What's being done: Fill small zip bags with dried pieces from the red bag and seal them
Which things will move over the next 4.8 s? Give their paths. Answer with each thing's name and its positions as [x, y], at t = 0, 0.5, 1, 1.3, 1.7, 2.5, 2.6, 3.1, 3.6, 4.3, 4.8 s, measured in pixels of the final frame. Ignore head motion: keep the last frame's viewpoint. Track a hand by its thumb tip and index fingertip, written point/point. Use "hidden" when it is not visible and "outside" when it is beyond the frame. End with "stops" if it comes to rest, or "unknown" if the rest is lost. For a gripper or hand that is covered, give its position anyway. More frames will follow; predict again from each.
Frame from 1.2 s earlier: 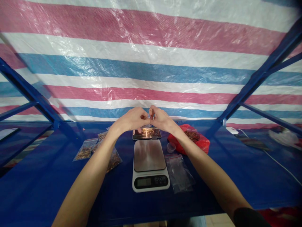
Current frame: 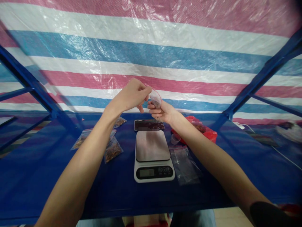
small clear zip bag: [155, 100] [197, 105] [202, 119] [200, 123] [197, 123] [201, 126] [201, 123] [201, 122] [211, 131] [188, 168] [183, 161]
left hand: [150, 90]/[145, 102] [133, 114]/[129, 125] [118, 121]/[117, 129] [117, 120]/[116, 128] [117, 120]/[116, 128] [118, 120]/[117, 130] [118, 121]/[118, 130] [119, 120]/[117, 130] [116, 119]/[115, 129] stops
right hand: [150, 100]/[151, 101] [189, 99]/[194, 104] [208, 105]/[208, 116] [203, 110]/[206, 120] [193, 117]/[196, 120] [199, 123]/[200, 123] [199, 122]/[201, 124] [200, 118]/[201, 122] [219, 122]/[219, 127] [191, 167]/[193, 172] [194, 171]/[187, 169]

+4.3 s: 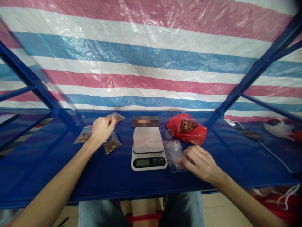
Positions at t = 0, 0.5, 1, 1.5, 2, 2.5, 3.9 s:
small clear zip bag: [178, 158] [175, 153] [178, 154] stops
small clear zip bag: [112, 144] [112, 144] [112, 144] [110, 132] [139, 89] [149, 96] [141, 101]
left hand: [115, 117]/[114, 127] [114, 117]/[114, 126] [113, 147]/[117, 132] [110, 138]/[116, 125] [138, 91]/[141, 87] [156, 86]/[146, 104] [142, 102]/[137, 109]
right hand: [181, 158]/[183, 162] [184, 161]/[178, 160] [182, 170]/[175, 153] [201, 144]/[193, 140] [149, 86]/[148, 93] [142, 84]/[146, 94] [144, 92]/[148, 87]

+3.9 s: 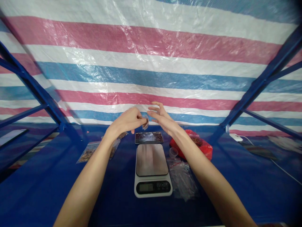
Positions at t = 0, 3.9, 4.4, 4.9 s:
small clear zip bag: hidden [111, 147] [114, 140] [143, 129]
right hand: [148, 112]/[151, 106] [179, 187]/[173, 166] [177, 158]/[170, 150] [149, 124]/[150, 123]

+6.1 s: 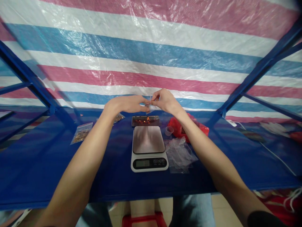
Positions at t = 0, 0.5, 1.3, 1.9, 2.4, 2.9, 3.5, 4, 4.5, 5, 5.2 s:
small clear zip bag: [149, 105] [151, 101] [147, 105] [144, 100] [141, 92] [187, 100] [198, 115] [194, 119] [198, 116] [187, 126] [173, 150]
left hand: [149, 110]/[151, 109] [158, 101]/[149, 107] [145, 108]/[144, 114] [142, 104]/[134, 108] [135, 91]/[135, 98] [130, 101]/[121, 119] [113, 115]/[109, 128] [113, 116]/[109, 129] [113, 117]/[108, 129] [109, 117]/[104, 129] [104, 113]/[104, 122]
right hand: [151, 103]/[152, 104] [143, 96]/[152, 99] [140, 101]/[146, 107] [145, 102]/[150, 105] [149, 86]/[143, 95] [188, 94]/[189, 100] [202, 111]/[204, 115] [193, 113]/[197, 116] [193, 111]/[197, 115] [197, 137]/[185, 127] [176, 167]/[167, 148]

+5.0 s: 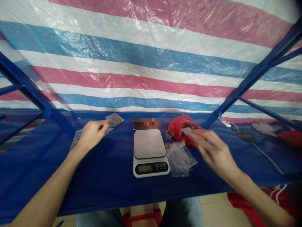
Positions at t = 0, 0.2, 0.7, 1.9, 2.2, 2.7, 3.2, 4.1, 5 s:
small clear zip bag: [189, 133] [175, 156] [180, 158] stops
small clear zip bag: [115, 120] [115, 120] [116, 120] [146, 104] [144, 106] [145, 110] stops
left hand: [110, 122]/[105, 133] [104, 118]/[103, 126] [119, 127]/[118, 115] [152, 105]/[146, 115] [149, 108]/[140, 115] [149, 112]/[143, 117] [150, 113]/[150, 116] [149, 114]/[145, 116] [142, 110]/[136, 115]
right hand: [197, 142]/[186, 132] [176, 171]/[168, 153] [178, 173]/[171, 151] [139, 103]/[144, 108] [139, 108]/[143, 110] [141, 108]/[149, 112] [140, 105]/[146, 111] [137, 105]/[143, 111] [148, 108]/[149, 110]

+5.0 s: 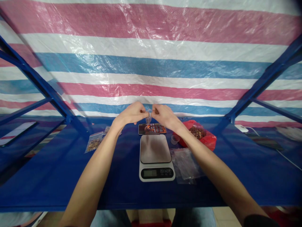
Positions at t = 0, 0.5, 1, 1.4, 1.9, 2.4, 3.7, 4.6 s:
small clear zip bag: [149, 118] [148, 114] [186, 123] [207, 125] [201, 125] [202, 126] [183, 163] [183, 163]
small clear zip bag: [109, 131] [109, 131] [109, 131] [109, 131] [109, 131] [109, 131] [116, 134] [118, 132]
left hand: [147, 116]/[141, 121] [147, 114]/[145, 121] [146, 118]/[140, 134] [128, 123]/[124, 136] [128, 125]/[125, 138] [128, 126]/[124, 139] [115, 121]/[116, 129] [121, 131]/[122, 128]
right hand: [152, 114]/[154, 116] [150, 112]/[151, 105] [187, 115]/[187, 124] [210, 113]/[213, 120] [197, 116]/[201, 121] [200, 115]/[204, 119] [190, 188]/[179, 165] [176, 137]/[169, 138]

